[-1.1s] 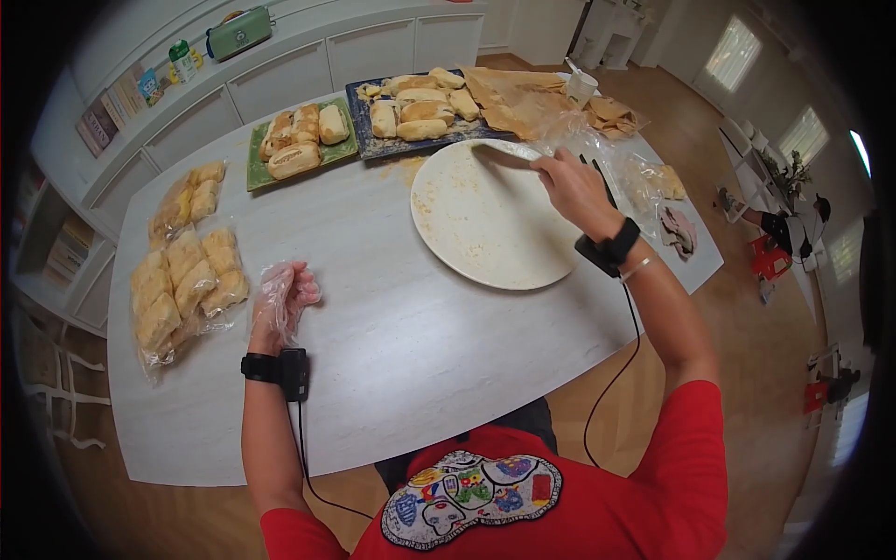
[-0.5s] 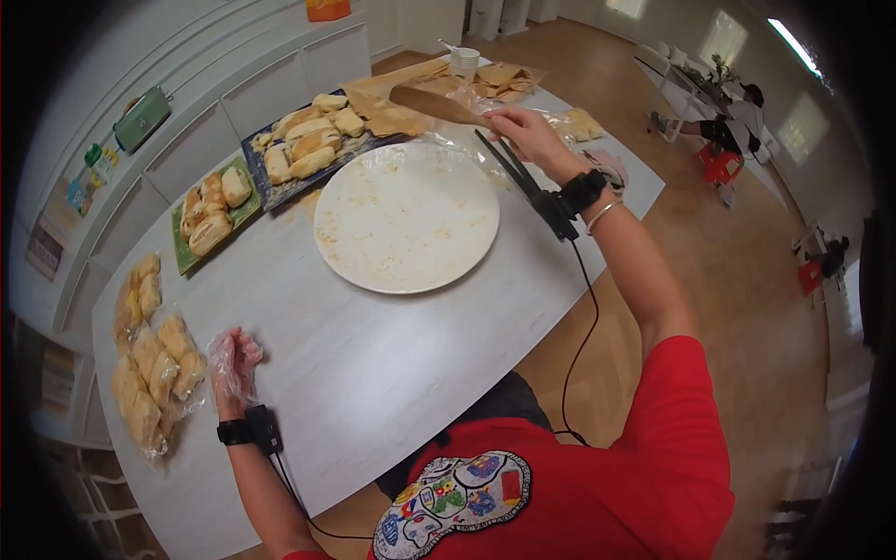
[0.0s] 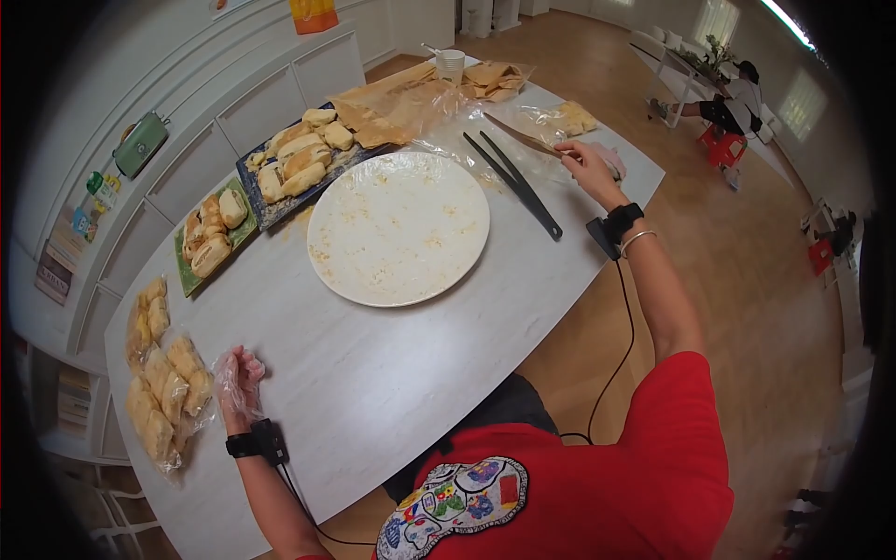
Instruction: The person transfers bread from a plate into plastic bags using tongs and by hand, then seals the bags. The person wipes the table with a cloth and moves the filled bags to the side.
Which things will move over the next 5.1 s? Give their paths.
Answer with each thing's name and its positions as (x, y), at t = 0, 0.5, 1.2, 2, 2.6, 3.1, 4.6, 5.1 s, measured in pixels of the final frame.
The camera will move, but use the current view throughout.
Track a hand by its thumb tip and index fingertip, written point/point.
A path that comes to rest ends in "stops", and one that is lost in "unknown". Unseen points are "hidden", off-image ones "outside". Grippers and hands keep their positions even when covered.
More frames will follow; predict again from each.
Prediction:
wooden spatula: (525, 137) (509, 145) (511, 154) (511, 154) (511, 154) hidden hidden hidden
pink cloth: (609, 161) (609, 161) (609, 161) (620, 125) (491, 344) (257, 360) (223, 343) (220, 452)
left hand: (229, 356)/(239, 348) (228, 356)/(236, 349) (228, 356)/(235, 347) (217, 358)/(225, 349) (180, 409)/(187, 391) (183, 414)/(190, 397) (161, 435)/(161, 415) (146, 461)/(141, 444)
right hand: (559, 157)/(552, 147) (539, 167)/(534, 157) (627, 156)/(625, 151) (633, 121)/(628, 109) (537, 335)/(495, 336) (280, 337)/(253, 334) (249, 324)/(216, 328) (245, 461)/(224, 463)

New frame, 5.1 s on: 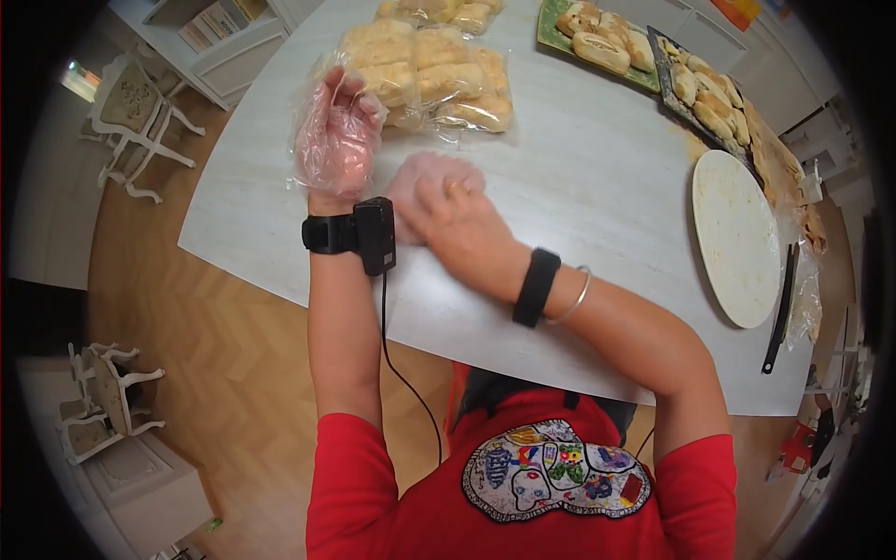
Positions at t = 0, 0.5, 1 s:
pink cloth: (427, 189) (477, 108) (415, 193)
left hand: (311, 94)/(335, 71) (172, 144)/(176, 118) (284, 115)/(308, 95)
right hand: (442, 228)/(413, 203) (509, 134)/(476, 92) (432, 227)/(401, 201)

